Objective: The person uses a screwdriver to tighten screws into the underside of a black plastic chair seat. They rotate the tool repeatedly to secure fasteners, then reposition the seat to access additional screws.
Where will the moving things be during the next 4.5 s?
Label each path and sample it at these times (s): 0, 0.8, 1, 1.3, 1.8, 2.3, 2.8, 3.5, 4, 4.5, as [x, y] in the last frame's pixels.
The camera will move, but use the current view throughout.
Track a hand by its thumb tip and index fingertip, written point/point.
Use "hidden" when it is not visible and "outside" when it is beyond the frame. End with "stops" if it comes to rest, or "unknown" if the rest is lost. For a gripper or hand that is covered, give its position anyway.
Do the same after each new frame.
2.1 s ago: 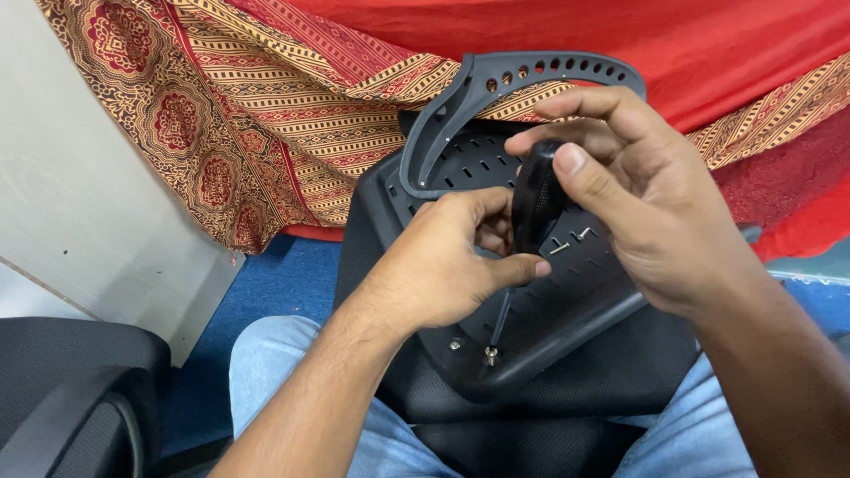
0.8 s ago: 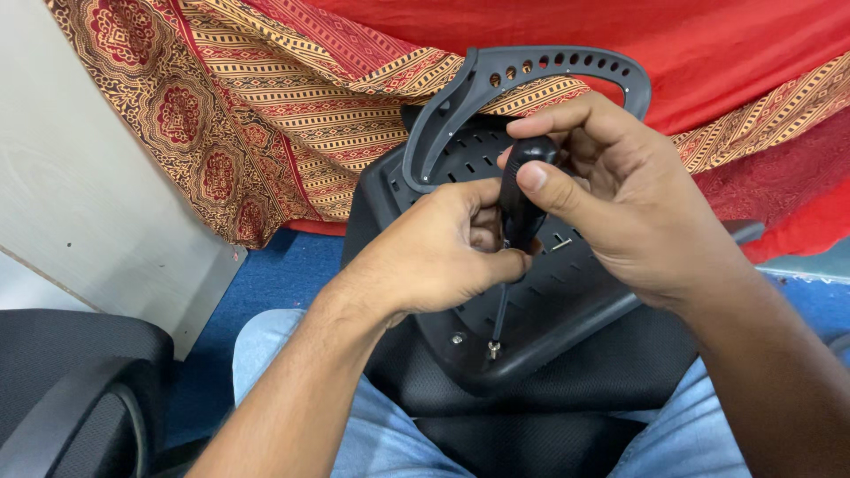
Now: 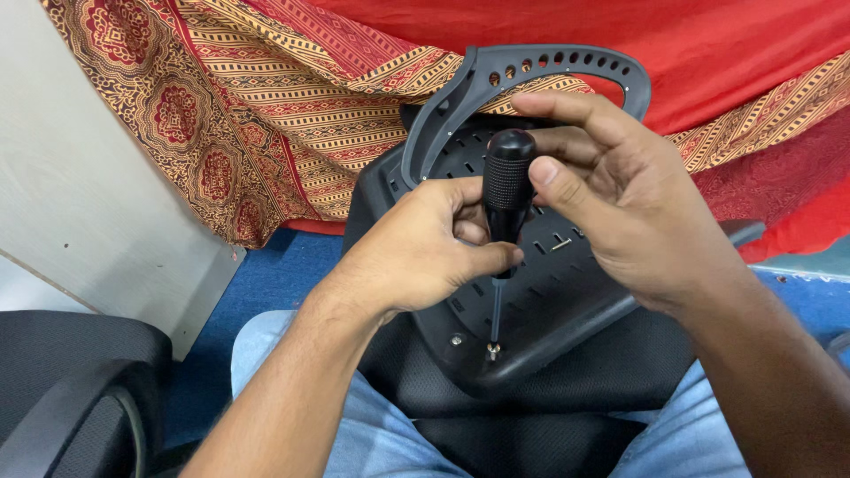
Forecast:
left hand: [514, 263]/[507, 245] [539, 267]/[520, 223] [525, 266]/[513, 238] [544, 262]/[537, 217] [537, 264]/[498, 239] [538, 270]/[511, 235] [528, 268]/[505, 251] [545, 273]/[516, 234] [532, 267]/[526, 248] [541, 273]/[497, 246]
right hand: [535, 169]/[518, 108] [498, 193]/[515, 132] [532, 168]/[517, 121] [508, 180]/[515, 131] [507, 167]/[526, 119] [507, 172]/[510, 131] [537, 151]/[526, 115] [500, 192]/[509, 144] [530, 169]/[514, 137] [501, 183]/[517, 139]

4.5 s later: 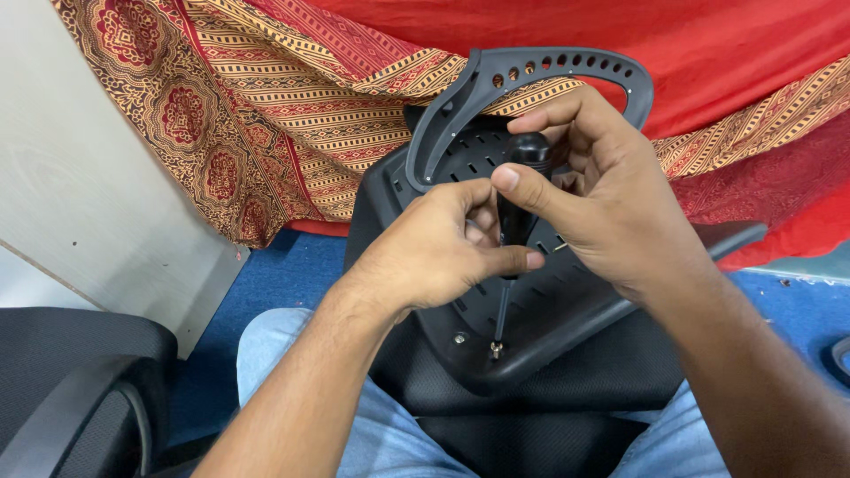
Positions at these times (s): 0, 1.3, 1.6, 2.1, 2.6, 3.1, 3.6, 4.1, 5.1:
left hand: [542, 269]/[498, 243] [535, 263]/[517, 245] [529, 261]/[525, 228] [539, 263]/[508, 241] [524, 268]/[515, 239] [540, 265]/[502, 232] [539, 276]/[509, 240] [531, 271]/[500, 251] [530, 267]/[499, 252]
right hand: [502, 179]/[518, 135] [528, 160]/[522, 129] [525, 163]/[514, 135] [508, 175]/[526, 135] [515, 176]/[509, 131] [505, 174]/[511, 127] [517, 171]/[511, 132] [524, 164]/[517, 133] [517, 174]/[519, 136]

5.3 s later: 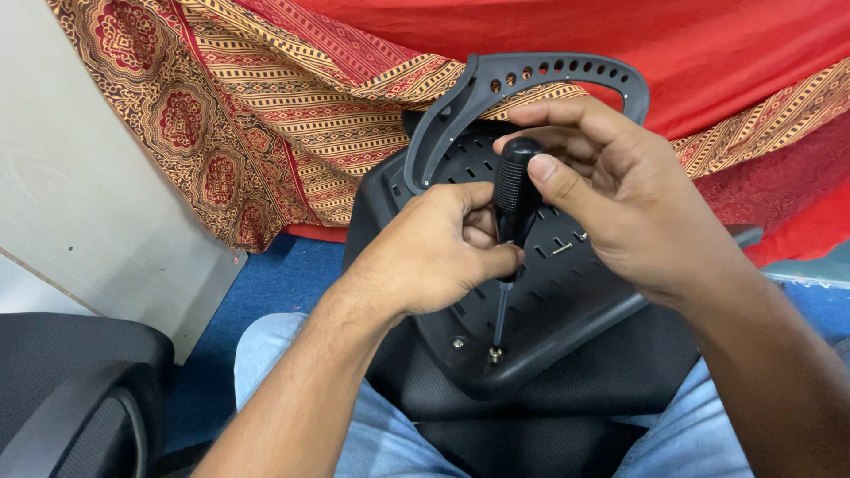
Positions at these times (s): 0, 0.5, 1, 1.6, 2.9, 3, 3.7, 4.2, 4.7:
left hand: [517, 264]/[517, 243] [549, 279]/[506, 237] [531, 264]/[518, 230] [546, 271]/[512, 233] [538, 272]/[509, 239] [536, 272]/[514, 240] [554, 266]/[502, 235] [536, 258]/[508, 234] [537, 264]/[506, 236]
right hand: [534, 168]/[516, 123] [518, 178]/[521, 138] [537, 163]/[520, 128] [513, 180]/[527, 136] [538, 164]/[531, 131] [538, 174]/[520, 135] [513, 187]/[530, 141] [525, 175]/[519, 137] [531, 167]/[528, 130]

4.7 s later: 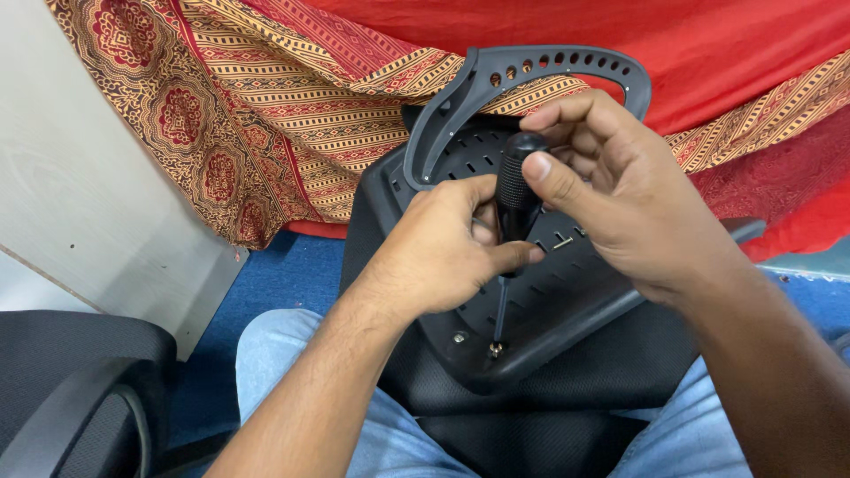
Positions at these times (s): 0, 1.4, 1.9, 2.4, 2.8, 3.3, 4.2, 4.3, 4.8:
left hand: [537, 262]/[506, 235] [535, 266]/[515, 241] [543, 264]/[512, 238] [532, 255]/[528, 223] [557, 264]/[504, 232] [541, 254]/[514, 225] [536, 260]/[520, 239] [534, 262]/[517, 244] [552, 269]/[506, 241]
right hand: [531, 165]/[528, 129] [521, 176]/[515, 141] [512, 179]/[521, 139] [530, 160]/[520, 135] [516, 173]/[528, 138] [530, 160]/[510, 136] [536, 168]/[515, 140] [532, 170]/[517, 140] [515, 185]/[527, 149]

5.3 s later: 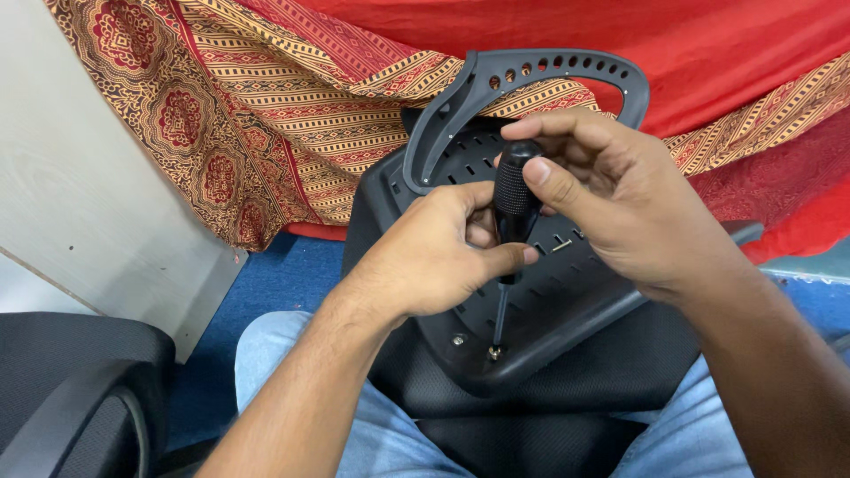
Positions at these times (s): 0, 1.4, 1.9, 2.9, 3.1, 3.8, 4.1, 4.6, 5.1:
left hand: [528, 262]/[514, 248] [536, 266]/[488, 247] [546, 268]/[503, 242] [544, 261]/[505, 241] [539, 259]/[496, 247] [538, 261]/[505, 238] [525, 258]/[518, 232] [544, 262]/[500, 239] [533, 260]/[503, 235]
right hand: [528, 171]/[508, 139] [509, 185]/[517, 143] [512, 169]/[504, 142] [510, 176]/[514, 143] [508, 176]/[512, 139] [508, 182]/[509, 142] [526, 169]/[509, 136] [504, 186]/[511, 144] [518, 171]/[502, 131]

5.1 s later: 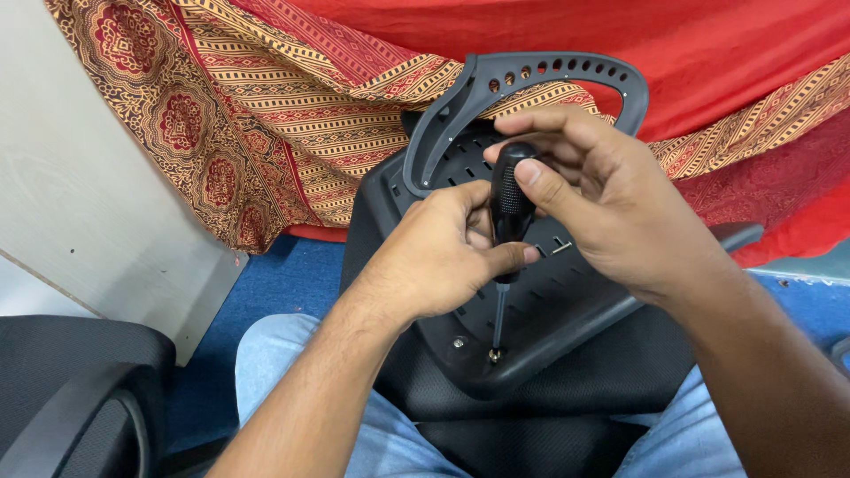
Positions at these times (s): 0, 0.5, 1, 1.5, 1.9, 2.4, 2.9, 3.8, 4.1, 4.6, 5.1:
left hand: [534, 260]/[504, 236] [551, 257]/[496, 235] [541, 250]/[508, 231] [542, 254]/[492, 239] [541, 250]/[504, 240] [550, 254]/[502, 231] [544, 255]/[497, 246] [533, 250]/[501, 236] [549, 250]/[510, 224] [542, 240]/[512, 218] [544, 242]/[498, 218]
right hand: [519, 171]/[504, 131] [501, 184]/[500, 140] [516, 165]/[498, 133] [502, 178]/[506, 140] [526, 164]/[508, 144] [516, 172]/[524, 145] [524, 175]/[515, 140] [518, 179]/[500, 141] [510, 180]/[507, 140] [519, 170]/[508, 130] [508, 185]/[511, 145]

